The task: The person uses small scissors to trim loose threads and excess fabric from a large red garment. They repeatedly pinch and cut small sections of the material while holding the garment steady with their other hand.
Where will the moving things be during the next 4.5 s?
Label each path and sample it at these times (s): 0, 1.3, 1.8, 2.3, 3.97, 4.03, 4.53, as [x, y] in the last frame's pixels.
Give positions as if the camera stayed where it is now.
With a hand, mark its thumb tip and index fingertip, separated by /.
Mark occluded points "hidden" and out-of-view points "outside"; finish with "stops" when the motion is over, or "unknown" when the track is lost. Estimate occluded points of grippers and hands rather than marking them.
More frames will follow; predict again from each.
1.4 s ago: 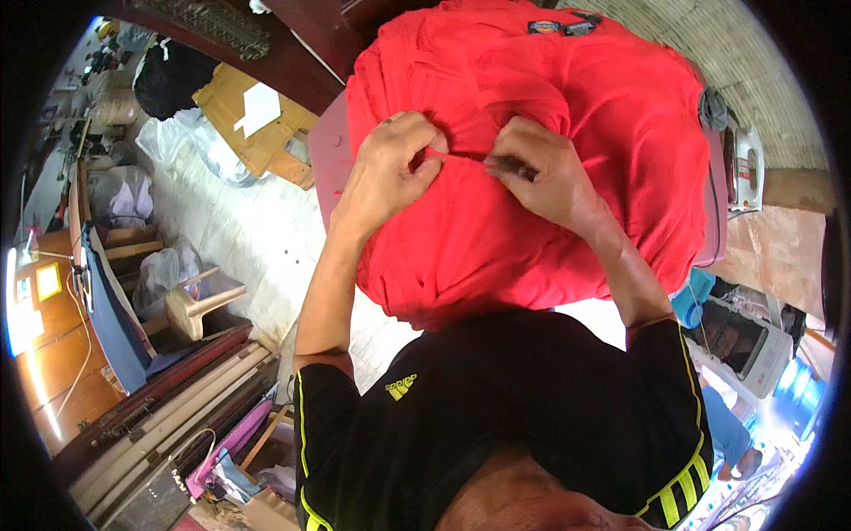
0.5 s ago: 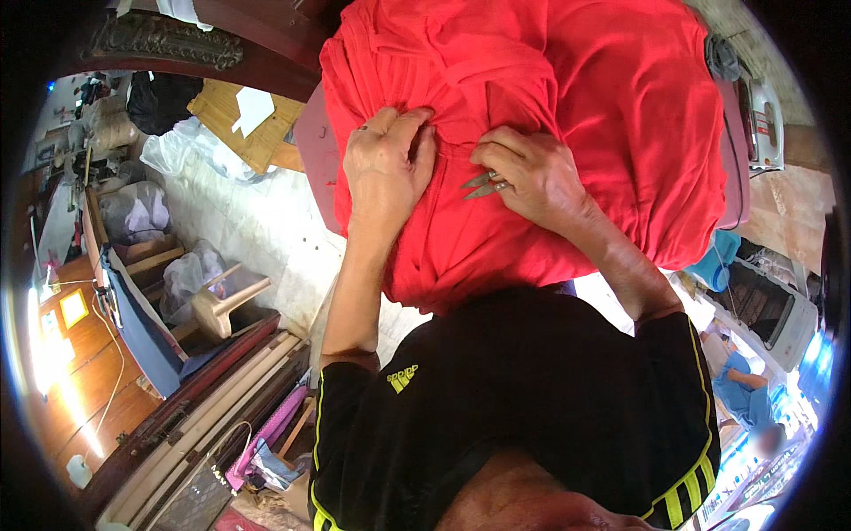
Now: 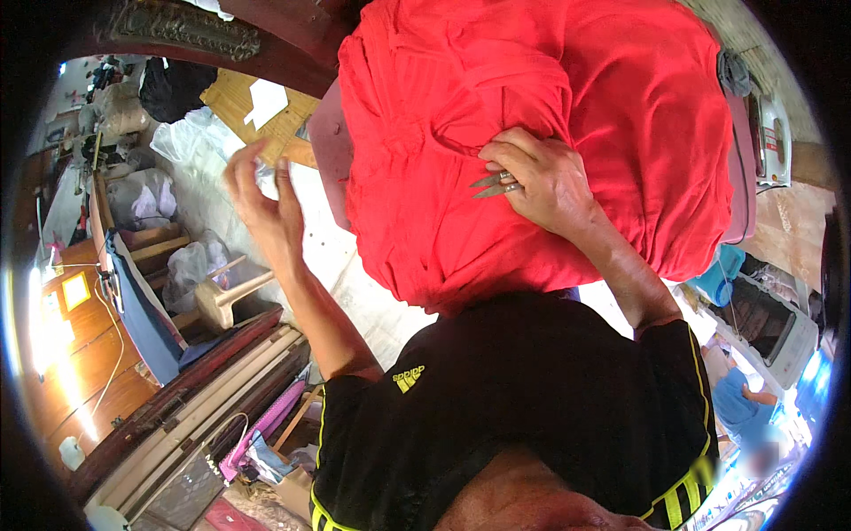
red garment: [479, 126] [491, 148] [486, 143] [489, 135] [530, 175] [505, 150] [499, 162]
small metal thread snips: [496, 185] [514, 178] [511, 182] [515, 178] [586, 136] [618, 96] [486, 84]
left hand: [286, 161]/[276, 154] outside/[573, 524] [437, 529]/[464, 503] outside/[200, 520] [537, 183]/[536, 161] [548, 189]/[546, 166] [436, 137]/[427, 124]
right hand: [500, 175]/[490, 160] [504, 164]/[497, 154] [502, 162]/[496, 151] [505, 160]/[501, 148] [553, 127]/[542, 120] [543, 117]/[531, 110] [451, 93]/[450, 86]

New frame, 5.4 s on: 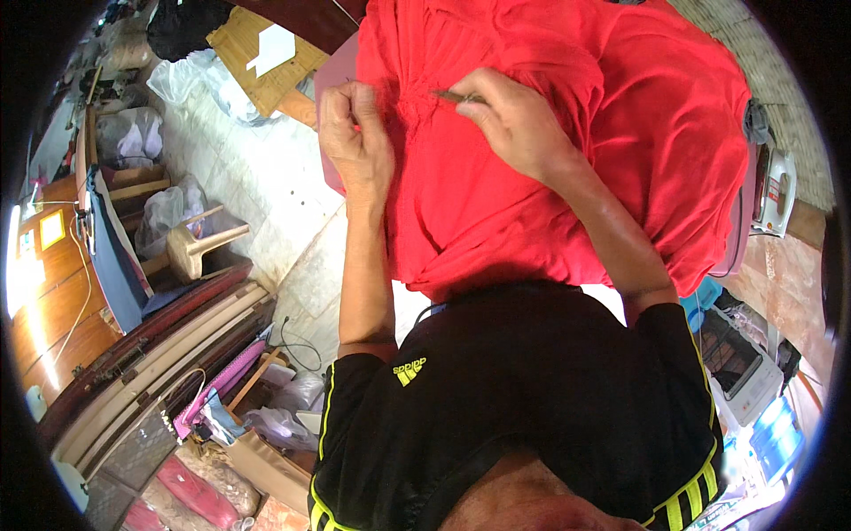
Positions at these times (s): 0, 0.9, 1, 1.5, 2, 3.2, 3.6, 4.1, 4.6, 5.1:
red garment: [492, 159] [492, 141] [489, 139] [486, 149] [482, 141] [493, 138] [487, 150] [479, 167] [486, 159] [479, 168]
small metal thread snips: [459, 97] [468, 76] [464, 88] [442, 91] [460, 88] [498, 90] [494, 101] [447, 119] [461, 112] [443, 125]
left hand: [389, 94]/[387, 92] [421, 98]/[426, 84] [414, 96]/[416, 87] [410, 96]/[407, 87] [399, 94]/[394, 88] [431, 103]/[431, 95] [429, 111]/[427, 107] [408, 112]/[405, 112] [427, 135]/[422, 109] [407, 121]/[406, 120]
right hand: [458, 104]/[460, 84] [466, 89]/[467, 75] [462, 100]/[465, 81] [450, 99]/[458, 89] [457, 99]/[461, 84] [480, 98]/[482, 84] [479, 116]/[480, 82] [460, 133]/[454, 110] [460, 125]/[455, 106] [452, 137]/[450, 116]

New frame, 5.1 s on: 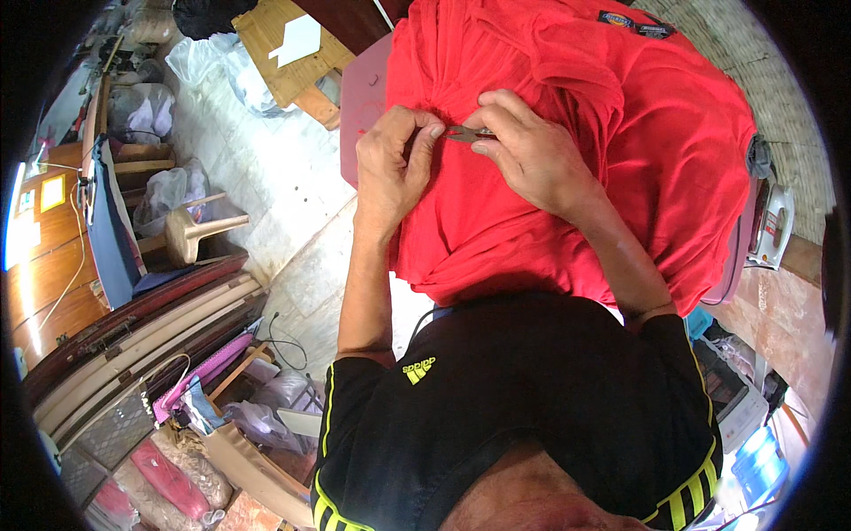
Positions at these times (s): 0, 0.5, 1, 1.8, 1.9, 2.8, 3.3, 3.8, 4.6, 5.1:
red garment: [500, 179] [503, 155] [536, 160] [544, 154] [544, 154] [543, 147] [552, 140] [560, 133] [540, 145] [537, 148]
small metal thread snips: [469, 134] [536, 131] [543, 143] [557, 185] [559, 187] [560, 177] [571, 164] [572, 162] [539, 168] [540, 175]
left hand: [435, 126]/[433, 124] [432, 121]/[427, 65] [486, 126]/[488, 117] [515, 163]/[516, 148] [516, 166]/[515, 149] [505, 170]/[505, 160] [524, 175]/[524, 161] [525, 157]/[525, 160] [513, 156]/[514, 153] [414, 230]/[411, 224]
right hand: [477, 146]/[477, 126] [507, 141]/[504, 95] [552, 146]/[554, 134] [554, 191]/[563, 168] [557, 191]/[564, 170] [556, 190]/[566, 166] [566, 180]/[575, 159] [566, 174]/[576, 151] [545, 180]/[552, 167] [550, 186]/[551, 176]

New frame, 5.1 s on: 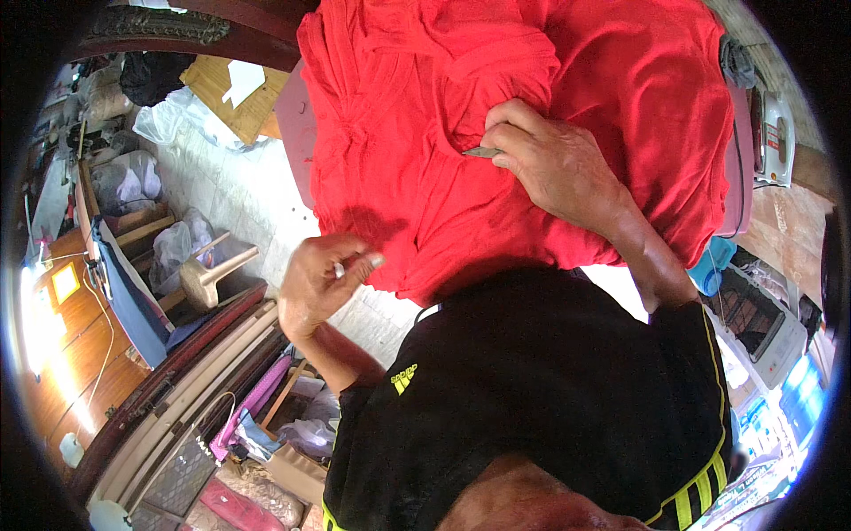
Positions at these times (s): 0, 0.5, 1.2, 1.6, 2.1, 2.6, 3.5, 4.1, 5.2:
red garment: [468, 126] [474, 125] [475, 117] [473, 115] [477, 113] [476, 115] [473, 116] [469, 119] [493, 143]
small metal thread snips: [483, 153] [486, 153] [504, 139] [510, 130] [500, 138] [482, 146] [495, 144] [489, 146] [519, 102]
left hand: [372, 245]/[369, 239] [450, 167]/[453, 154] [455, 144]/[454, 138] [454, 149]/[449, 134] [455, 139]/[453, 139] [451, 138]/[443, 141] [453, 145]/[452, 142] [450, 146]/[451, 140] [452, 133]/[455, 121]
right hand: [497, 161]/[495, 149] [502, 159]/[502, 147] [510, 153]/[509, 129] [509, 147]/[508, 125] [508, 150]/[505, 130] [497, 158]/[498, 146] [508, 155]/[504, 136] [504, 154]/[498, 139] [478, 116]/[489, 110]

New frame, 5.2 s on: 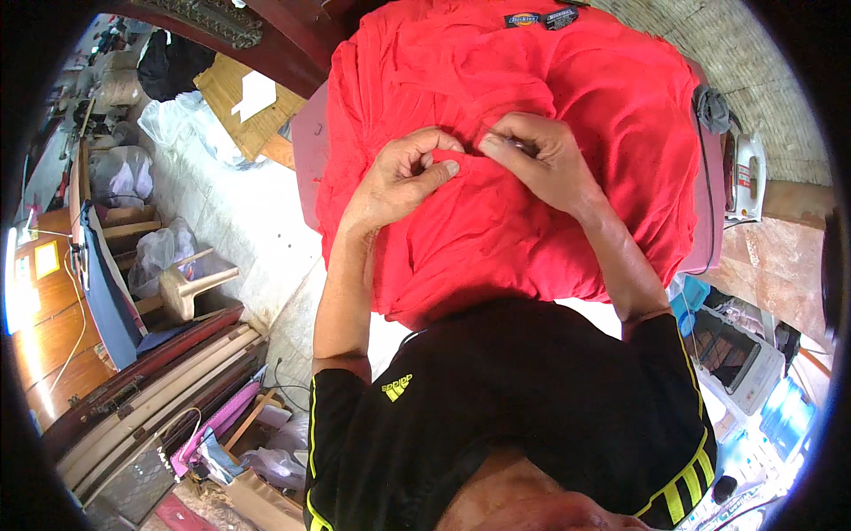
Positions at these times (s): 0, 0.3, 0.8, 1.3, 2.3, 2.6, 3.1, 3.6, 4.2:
red garment: [492, 179] [488, 182] [487, 181] [485, 181] [501, 171] [495, 163] [489, 183] [494, 186] [454, 173]
small metal thread snips: [519, 145] [475, 146] [478, 152] [502, 139] [534, 176] [515, 188] [515, 178] [544, 170] [555, 123]
left hand: [457, 168]/[461, 157] [456, 165]/[462, 154] [461, 165]/[467, 149] [457, 158]/[459, 133] [480, 184]/[480, 187] [474, 181]/[477, 187] [460, 190]/[464, 198] [481, 230]/[470, 215] [526, 214]/[535, 199]
right hand: [484, 154]/[492, 150] [486, 152]/[484, 141] [488, 155]/[485, 149] [476, 153]/[471, 128] [515, 185]/[514, 162] [515, 202]/[514, 178] [516, 194]/[512, 171] [518, 185]/[511, 151] [501, 121]/[493, 118]

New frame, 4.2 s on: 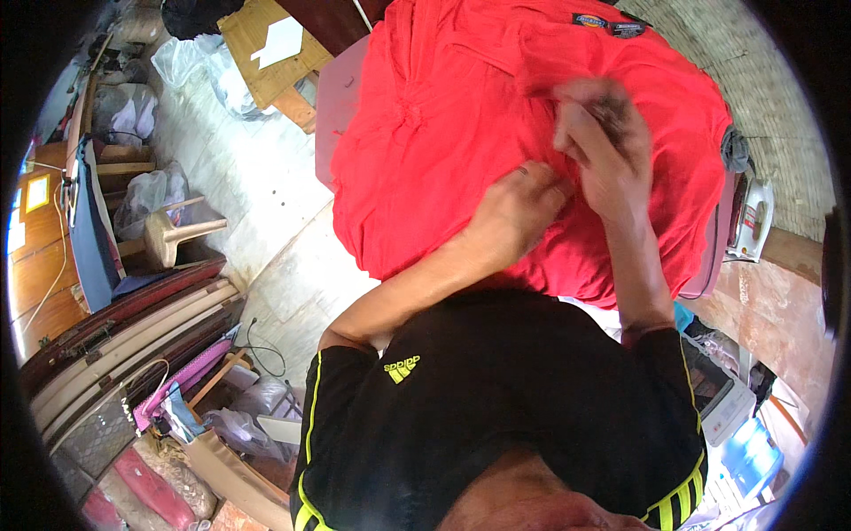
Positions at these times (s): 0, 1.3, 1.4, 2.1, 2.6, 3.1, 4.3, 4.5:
red garment: [492, 146] [471, 167] [469, 168] [473, 152] [470, 161] [473, 164] [481, 157] [481, 159]
small metal thread snips: [609, 119] [427, 117] [426, 115] [455, 99] [440, 115] [443, 120] [461, 88] [462, 96]
left hand: [550, 203]/[563, 190] [398, 116]/[394, 112] [396, 120]/[395, 112] [407, 129]/[399, 114] [392, 132]/[388, 120] [388, 130]/[390, 126] [424, 117]/[418, 95] [422, 110]/[421, 99]
right hand: [558, 104]/[549, 100] [432, 126]/[435, 109] [427, 125]/[435, 110] [450, 106]/[449, 97] [439, 126]/[438, 110] [441, 132]/[439, 116] [449, 106]/[455, 82] [448, 108]/[458, 77]

